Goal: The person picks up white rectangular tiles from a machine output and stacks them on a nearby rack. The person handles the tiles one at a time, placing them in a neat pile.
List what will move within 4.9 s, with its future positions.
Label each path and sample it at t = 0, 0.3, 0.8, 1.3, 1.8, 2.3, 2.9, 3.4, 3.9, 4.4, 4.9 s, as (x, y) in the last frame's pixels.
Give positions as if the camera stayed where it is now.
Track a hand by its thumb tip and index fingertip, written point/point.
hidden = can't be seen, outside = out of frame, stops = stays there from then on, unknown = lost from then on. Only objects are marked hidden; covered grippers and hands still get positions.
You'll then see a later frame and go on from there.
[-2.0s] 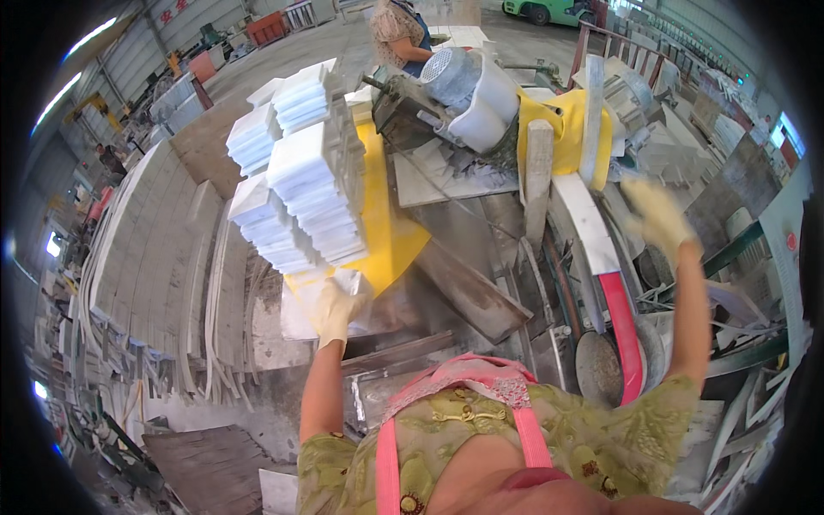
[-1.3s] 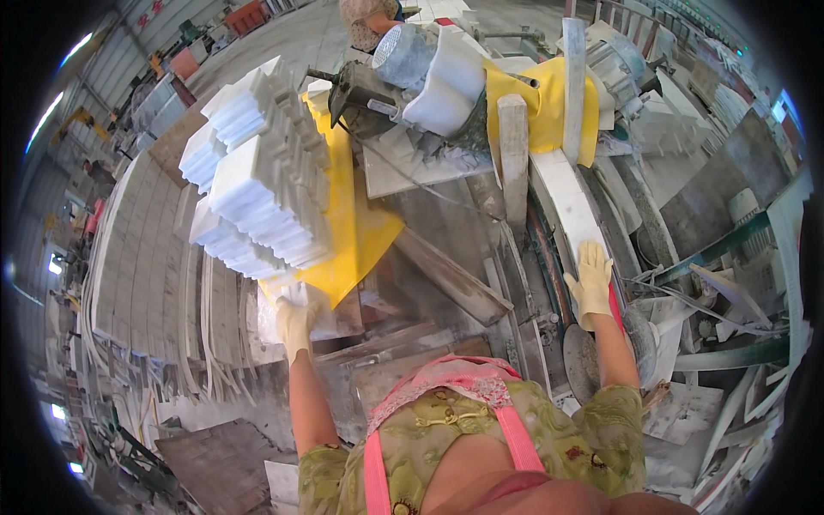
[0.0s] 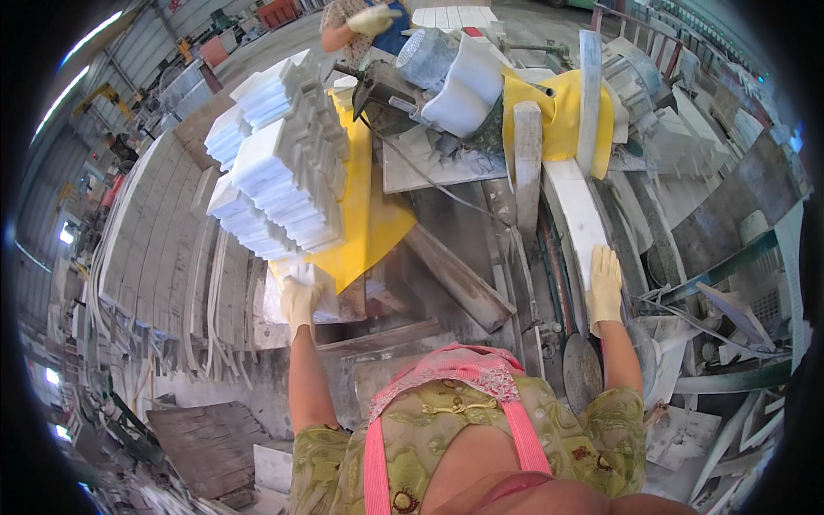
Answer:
white square marble tile: (597, 269) (597, 269) (597, 269) (597, 269) (597, 269) (597, 269) (606, 244) (597, 249) (589, 243) (379, 264) (320, 284)
left hand: (321, 288)/(295, 284) (322, 287)/(296, 285) (320, 288)/(295, 285) (322, 287)/(296, 285) (321, 288)/(296, 285) (318, 291)/(292, 289) (319, 293)/(293, 292) (319, 294)/(291, 292) (319, 291)/(294, 289) (334, 275)/(305, 282) (324, 271)/(310, 285)
right hand: (595, 281)/(601, 246) (592, 285)/(602, 249) (594, 296)/(603, 255) (593, 299)/(604, 259) unknown

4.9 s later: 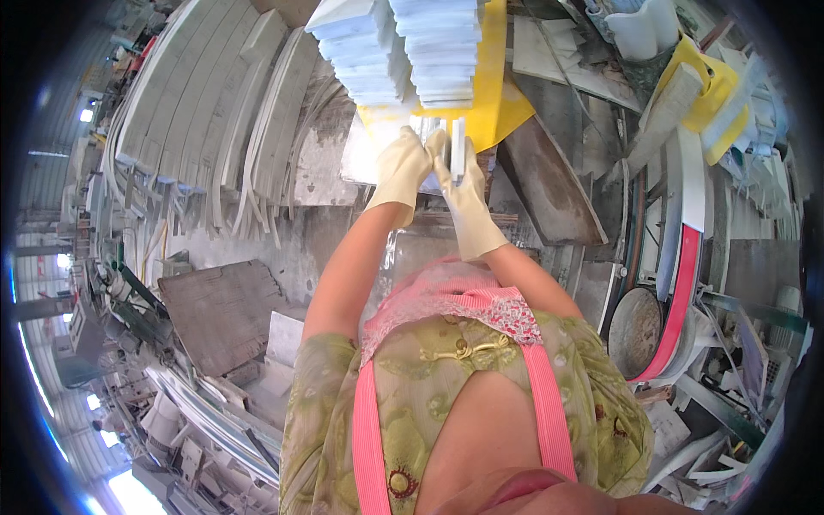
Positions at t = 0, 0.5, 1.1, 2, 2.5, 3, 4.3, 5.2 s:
small stack of white square tiles: (425, 134) (428, 143) (421, 139) (411, 134) stops
white square marble tile: (458, 149) (449, 143) (440, 139) hidden hidden hidden hidden hidden
left hand: (442, 132)/(410, 144) (458, 163)/(394, 122) (448, 162)/(389, 133) (434, 152)/(389, 132) stops
right hand: (445, 147)/(459, 133) (441, 192)/(459, 130) (446, 189)/(444, 126) (667, 216)/(689, 210) (667, 214)/(689, 213) (670, 216)/(689, 217) (669, 229)/(687, 228) (668, 237)/(687, 235)

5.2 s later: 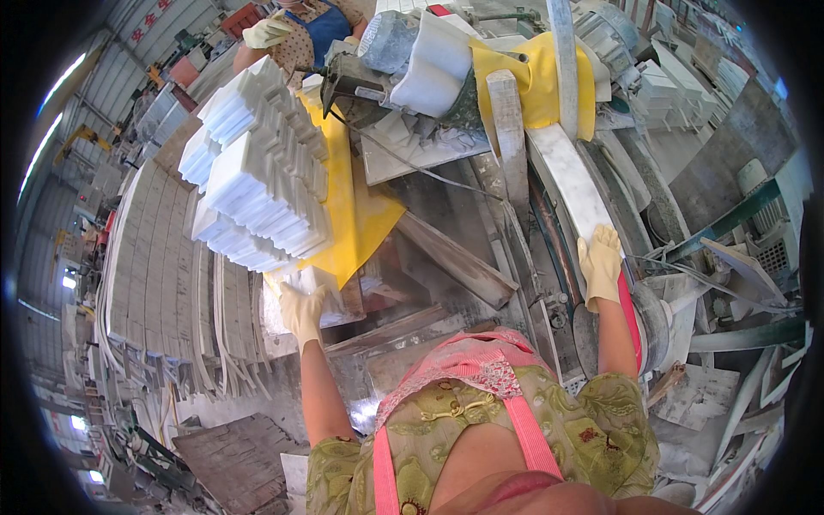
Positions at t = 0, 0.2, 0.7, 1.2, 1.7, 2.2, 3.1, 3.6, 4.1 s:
white square marble tile: (603, 246) (603, 246) (603, 246) (603, 246) (603, 246) (603, 246) (591, 229) (581, 213) (343, 266)
right hand: (581, 241)/(602, 224) (581, 242)/(603, 226) (584, 246)/(605, 231) (586, 250)/(606, 234) (600, 291)/(611, 246) (596, 277)/(608, 241) (594, 249)/(595, 214) (585, 217)/(592, 204) (346, 268)/(348, 260)

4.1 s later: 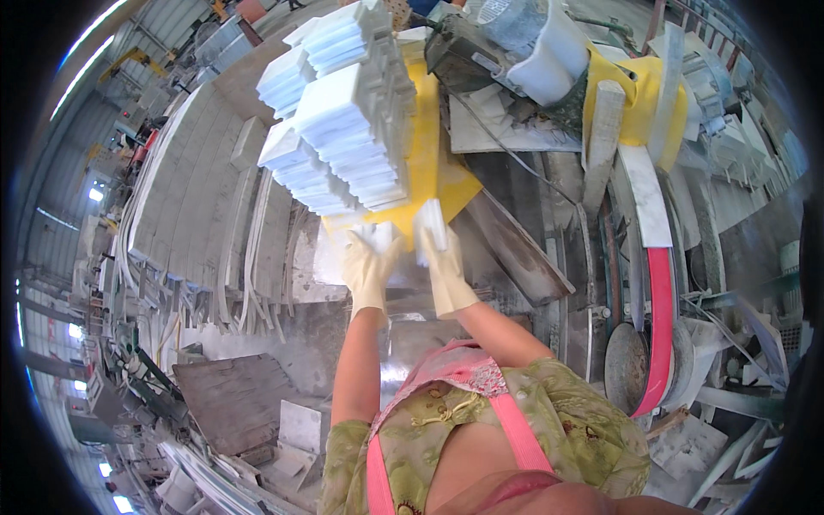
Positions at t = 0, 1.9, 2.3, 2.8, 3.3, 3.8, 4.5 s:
small stack of white square tiles: (373, 238) (370, 252) (372, 254) (373, 255) (372, 249) stops
left hand: (400, 243)/(348, 234) (394, 274)/(337, 267) (397, 263)/(349, 265) (402, 266)/(348, 268) (397, 274)/(340, 235) (398, 263)/(338, 231) (400, 259)/(341, 231)
right hand: (420, 230)/(421, 223) (386, 230)/(375, 221) (377, 227)/(367, 220) (380, 237)/(370, 220) (380, 230)/(371, 222) (378, 228)/(363, 222) (358, 231)/(354, 237)

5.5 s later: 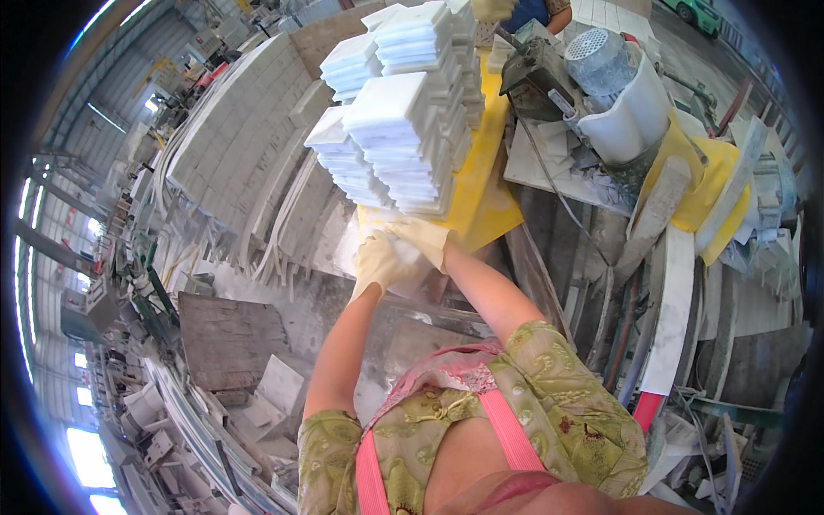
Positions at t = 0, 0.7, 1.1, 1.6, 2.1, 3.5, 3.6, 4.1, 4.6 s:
grey-veined white square tile: (658, 376) (658, 376) (658, 376) (658, 376) (658, 376) (658, 376) (658, 376) (675, 430) (675, 399)
left hand: (416, 271)/(374, 237) (416, 257)/(375, 241) (417, 263)/(375, 238) (420, 267)/(378, 242) (418, 267)/(378, 239) (409, 263)/(376, 235) (407, 261)/(374, 232) (402, 253)/(380, 218) (407, 262)/(375, 235)
right hand: (391, 227)/(384, 228) (409, 256)/(409, 241) (426, 260)/(427, 240) (425, 279)/(434, 254) (474, 271)/(482, 241) (622, 421)/(661, 397) (624, 418)/(660, 397) (644, 399)/(666, 380) (641, 371)/(669, 351)

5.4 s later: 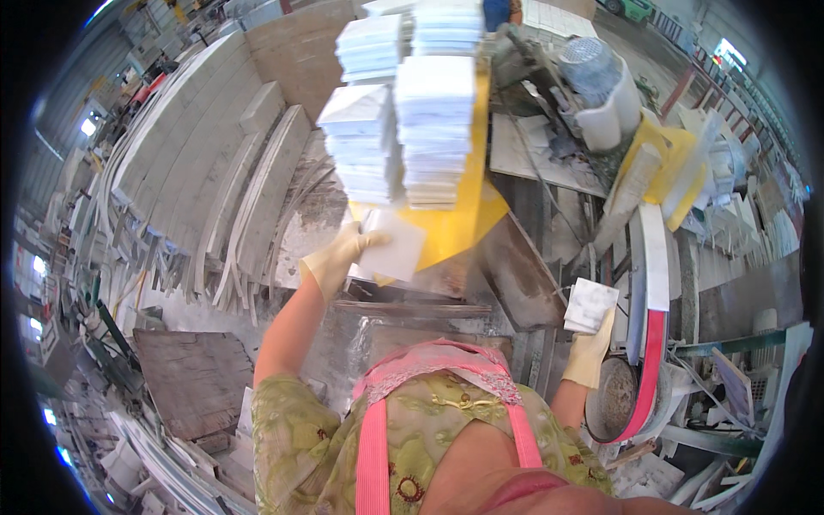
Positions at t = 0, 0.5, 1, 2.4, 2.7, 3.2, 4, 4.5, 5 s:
small stack of white square tiles: (390, 245) (359, 240) (253, 248) (241, 148) (248, 138) (249, 140) (247, 135) (237, 129) (237, 129)
grey-veined white square tile: (591, 306) (524, 263) (428, 211) (325, 161) (335, 176) (332, 178) (269, 142) (241, 159) (241, 144)
left hand: (388, 237)/(386, 228) (339, 234)/(359, 227) (236, 250)/(253, 245) (237, 160)/(239, 141) (241, 147)/(252, 125) (241, 147)/(253, 127) (240, 144)/(248, 123) (213, 174)/(210, 170) (219, 179)/(218, 176)
right hand: (612, 309)/(603, 293) (535, 273)/(546, 256) (461, 228)/(463, 213) (336, 162)/(342, 169) (345, 178)/(346, 185) (341, 179)/(345, 186) (280, 139)/(278, 145) (239, 163)/(248, 158) (238, 146)/(243, 152)

